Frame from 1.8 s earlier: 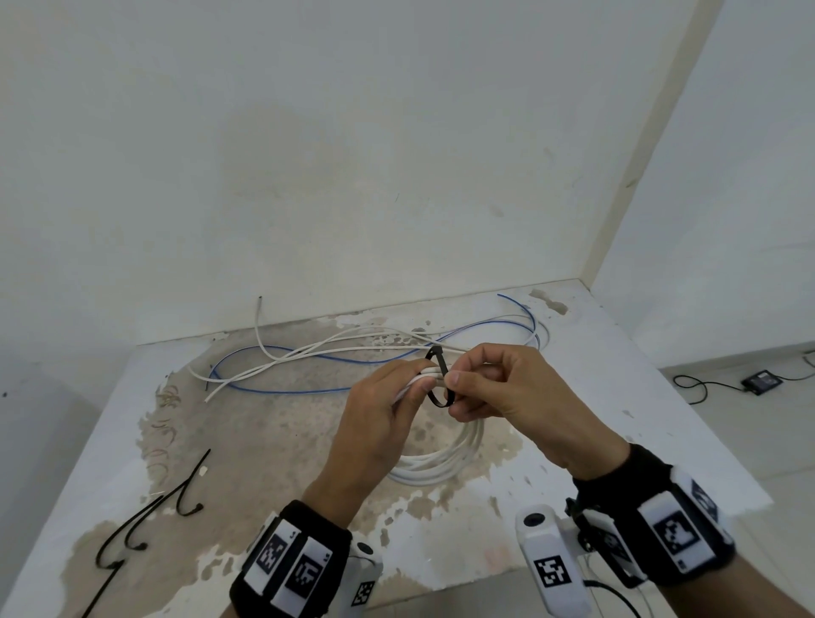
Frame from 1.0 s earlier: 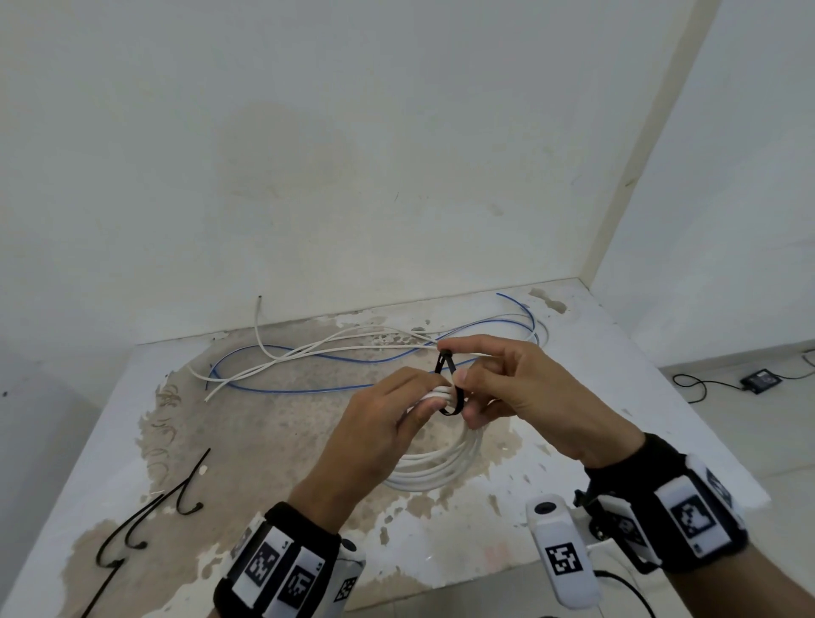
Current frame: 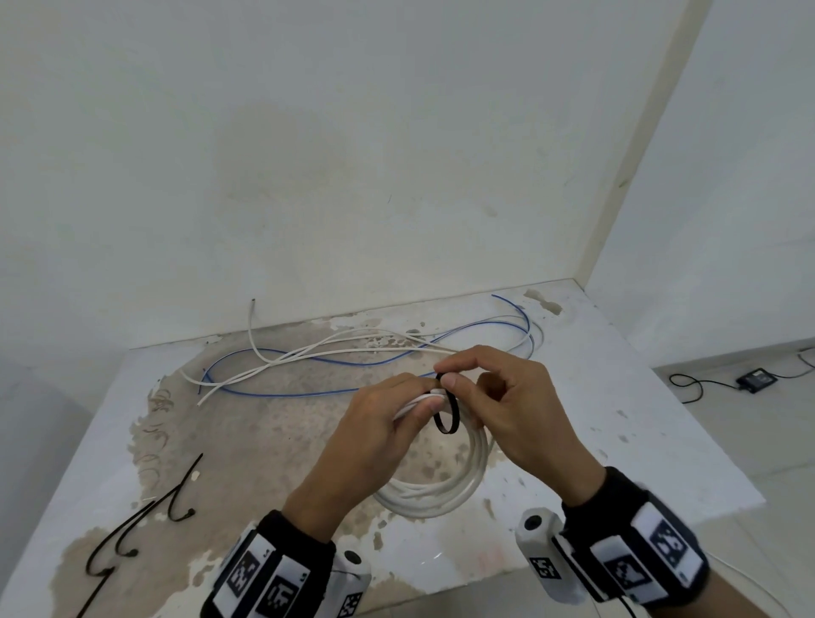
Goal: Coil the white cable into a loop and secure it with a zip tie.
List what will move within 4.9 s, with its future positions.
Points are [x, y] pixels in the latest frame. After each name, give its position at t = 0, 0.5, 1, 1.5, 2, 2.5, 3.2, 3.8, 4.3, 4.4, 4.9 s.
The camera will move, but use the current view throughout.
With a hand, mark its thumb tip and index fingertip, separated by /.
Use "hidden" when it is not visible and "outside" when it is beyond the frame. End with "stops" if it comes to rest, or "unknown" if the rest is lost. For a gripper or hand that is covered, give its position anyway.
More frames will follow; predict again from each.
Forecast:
white cable: [430, 455] [437, 458] [443, 448] [451, 436] [450, 441] [451, 452] [456, 456] [460, 457] [462, 437] [462, 445] [461, 451]
black zip tie: [447, 403] [452, 398] [458, 387] [460, 376] [458, 384] [472, 386] [471, 371] [483, 367] [497, 355] [491, 354] [478, 364]
left hand: [438, 396]/[449, 401] [444, 400]/[459, 397] [443, 391]/[465, 394] [443, 388]/[458, 370] [442, 387]/[460, 361] [444, 397]/[460, 377] [441, 398]/[458, 381] [457, 393]/[467, 357] [445, 384]/[427, 334] [475, 370]/[461, 337] [471, 377]/[462, 400]
right hand: [450, 376]/[443, 372] [447, 403]/[449, 367] [457, 404]/[462, 366] [464, 388]/[462, 365] [470, 370]/[459, 363] [469, 366]/[466, 377] [466, 360]/[467, 381] [477, 359]/[477, 381] [494, 352]/[501, 364] [485, 357]/[490, 372] [473, 364]/[480, 382]

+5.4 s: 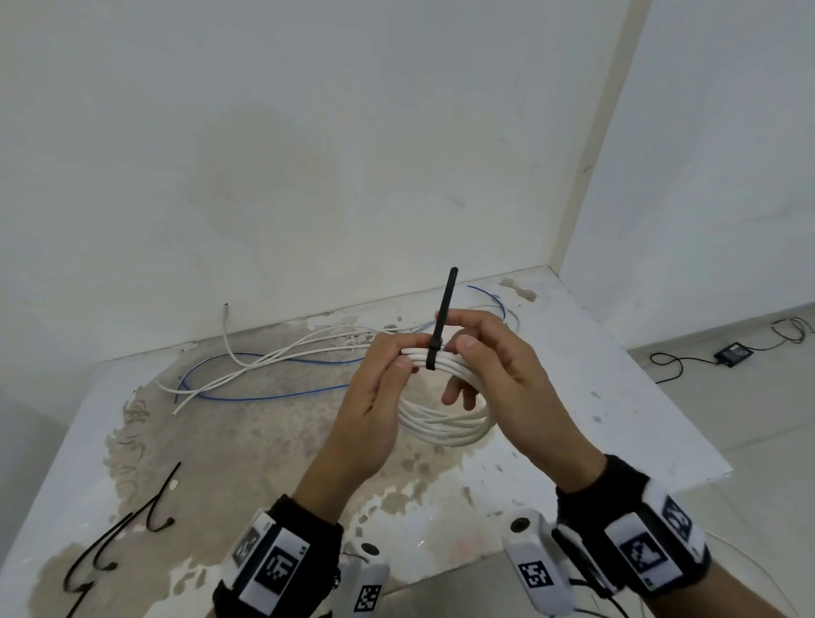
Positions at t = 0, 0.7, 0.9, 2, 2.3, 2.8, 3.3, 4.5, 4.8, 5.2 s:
white cable: [443, 399] [445, 414] [458, 425] [455, 422] [456, 421] [452, 399] [446, 393] [447, 425] stops
black zip tie: [441, 321] [465, 361] [478, 374] [486, 372] [485, 372] [453, 340] [447, 340] [448, 342] [434, 347] [440, 354]
left hand: [401, 355]/[435, 340] [403, 391]/[415, 391] [410, 387]/[419, 393] [416, 379]/[425, 374] [431, 368]/[444, 359] [401, 366]/[425, 368] [398, 366]/[409, 391] [455, 377]/[446, 375] [445, 378]/[435, 380] [447, 382]/[436, 387]
right hand: [462, 337]/[439, 324] [468, 418]/[477, 371] [470, 445]/[482, 379] [486, 379]/[481, 389] [489, 376]/[486, 387] [456, 385]/[460, 374] [466, 379]/[464, 383] [462, 367]/[471, 390] [461, 374]/[461, 399] [466, 385]/[455, 401]

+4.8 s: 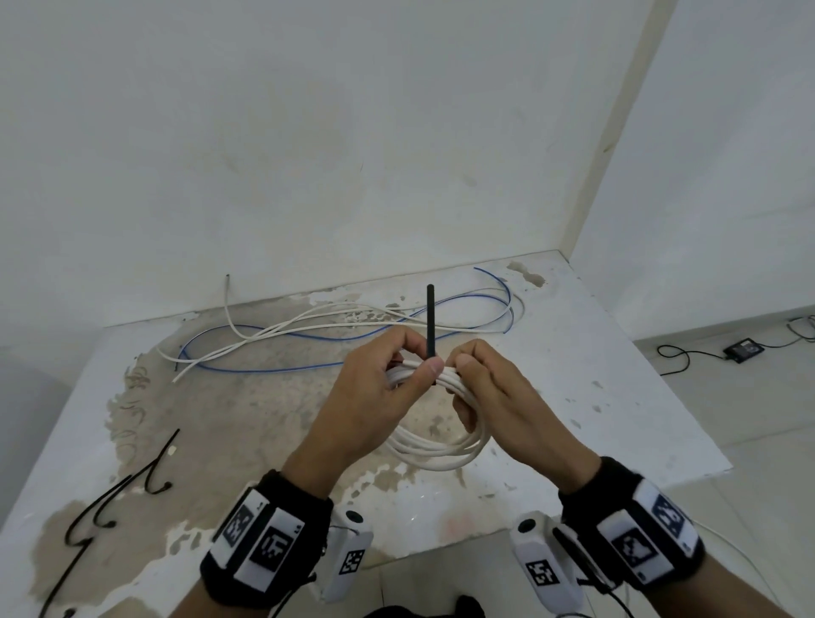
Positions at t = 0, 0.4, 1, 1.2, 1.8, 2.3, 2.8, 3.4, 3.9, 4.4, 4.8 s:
white cable: [436, 414] [441, 414] [445, 400] [453, 397] [441, 415] [427, 411] [424, 419] [437, 419] [434, 418] [431, 415] [446, 410]
black zip tie: [430, 329] [437, 337] [421, 324] [435, 318] [449, 331] [439, 331] [423, 330] [445, 337] [434, 337] [425, 327] [430, 348]
left hand: [439, 361]/[429, 364] [443, 365]/[431, 370] [427, 343]/[425, 346] [431, 353]/[439, 339] [426, 361]/[438, 336] [424, 366]/[429, 349] [423, 353]/[428, 368] [415, 351]/[436, 348] [429, 349]/[430, 373] [421, 340]/[417, 370] [426, 327]/[435, 354]
right hand: [457, 358]/[455, 383] [463, 370]/[450, 385] [478, 340]/[476, 338] [485, 345]/[479, 345] [466, 362]/[457, 362] [454, 358]/[445, 356] [438, 333]/[428, 346] [439, 334]/[455, 354] [431, 339]/[438, 356] [423, 322]/[427, 341] [445, 338]/[440, 348]

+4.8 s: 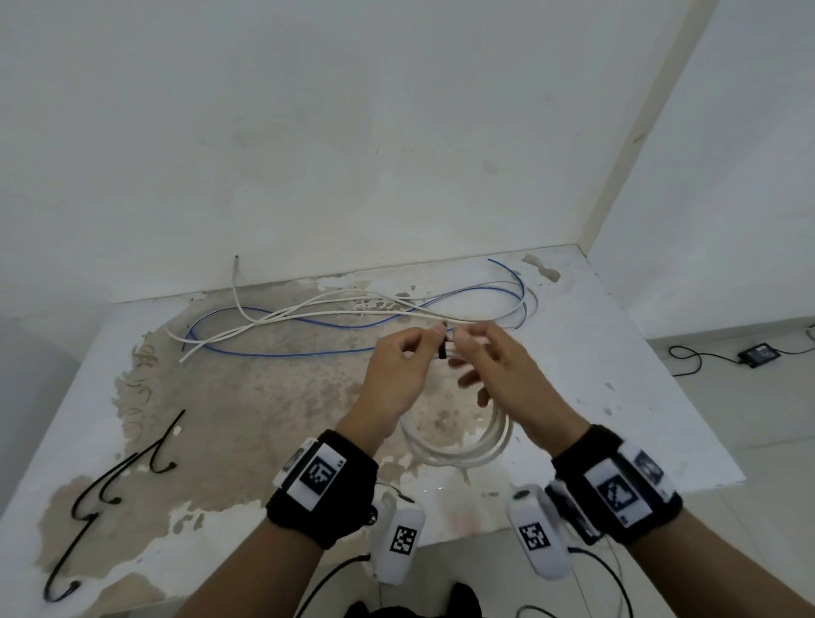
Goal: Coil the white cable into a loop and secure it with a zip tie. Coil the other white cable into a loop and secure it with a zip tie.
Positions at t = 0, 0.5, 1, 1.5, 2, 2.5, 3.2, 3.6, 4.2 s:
white cable: [456, 408] [532, 440] [540, 445] stops
black zip tie: [443, 344] [524, 400] [526, 390] stops
white cable: [345, 301] [345, 301] [345, 301] [345, 301] [350, 307] [365, 304] [350, 316] [366, 274] [361, 293]
left hand: [441, 323]/[448, 351] [445, 420]/[449, 421] [462, 408]/[466, 413] [495, 328]/[494, 315] [495, 321]/[491, 317] [499, 293]/[492, 300] [380, 306]/[387, 323] [335, 296]/[356, 305] [321, 238]/[342, 239]
right hand: [460, 335]/[454, 345] [544, 411]/[538, 412] [536, 438]/[550, 402] [519, 458]/[524, 433] [519, 454]/[527, 425] [521, 464]/[527, 439] [495, 255]/[487, 270] [416, 326]/[410, 330] [338, 296]/[322, 326]

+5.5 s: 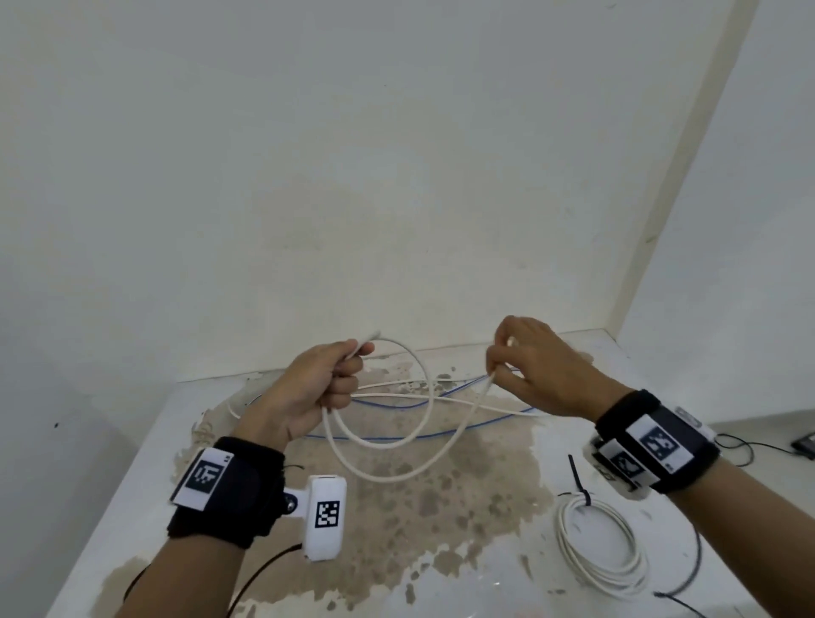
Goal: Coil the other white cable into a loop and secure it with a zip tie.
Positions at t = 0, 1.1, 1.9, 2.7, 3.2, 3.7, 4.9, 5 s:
white cable: [388, 410] [417, 429] [422, 417] [400, 463] [364, 500] [349, 538] [399, 452] [395, 445]
black zip tie: [209, 538] [209, 538] [209, 538] [209, 538] [209, 538] [203, 536] [358, 417] [357, 411]
left hand: [355, 342]/[371, 353] [395, 390]/[423, 400] [374, 388]/[381, 411] [353, 424]/[369, 424] [302, 472]/[327, 467] [216, 540]/[198, 550] [369, 427]/[371, 437] [369, 421]/[369, 431]
right hand: [494, 368]/[495, 379] [421, 404]/[410, 390] [453, 426]/[447, 418] [428, 423]/[409, 405] [381, 447]/[358, 445] [379, 480]/[361, 507] [462, 435]/[449, 429] [465, 433]/[458, 417]

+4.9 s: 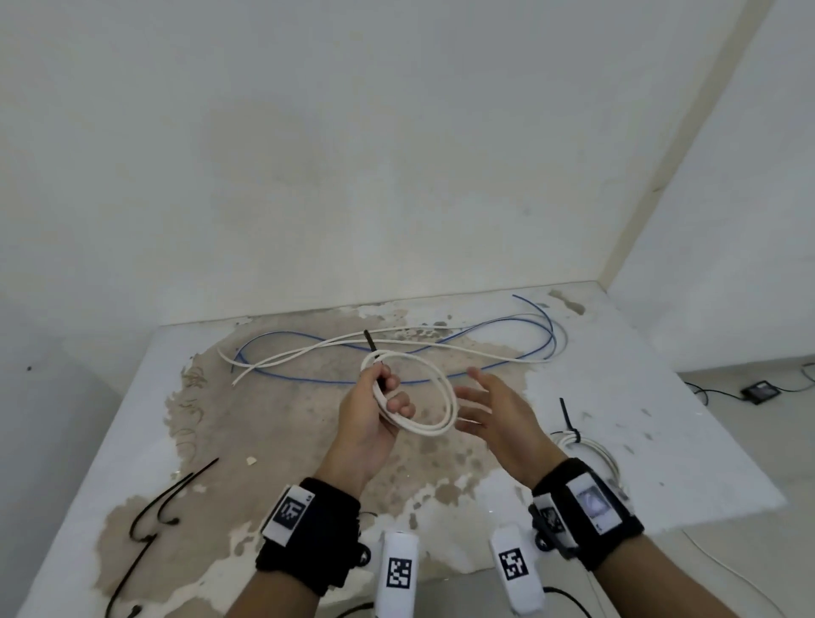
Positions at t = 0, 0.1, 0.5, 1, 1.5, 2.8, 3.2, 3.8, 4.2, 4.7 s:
white cable: [411, 392] [407, 386] [428, 385] [455, 356] [489, 366] [445, 356] [454, 369] [469, 380] stops
black zip tie: [374, 357] [373, 351] [400, 355] [429, 356] [374, 360] [392, 340] [443, 354] [467, 359] [465, 363] [464, 369]
left hand: [385, 368]/[389, 377] [384, 361]/[387, 371] [401, 344]/[411, 361] [417, 375]/[436, 383] [389, 373]/[389, 349] [436, 353]/[437, 352] [417, 343]/[409, 326] [448, 361]/[459, 379] [448, 362]/[455, 377] [447, 373]/[451, 387]
right hand: [477, 376]/[462, 371] [481, 374]/[473, 359] [427, 412]/[429, 434] [471, 370]/[470, 403] [501, 359]/[495, 394] [467, 353]/[443, 345] [476, 352]/[452, 353] [479, 354]/[458, 354] stops

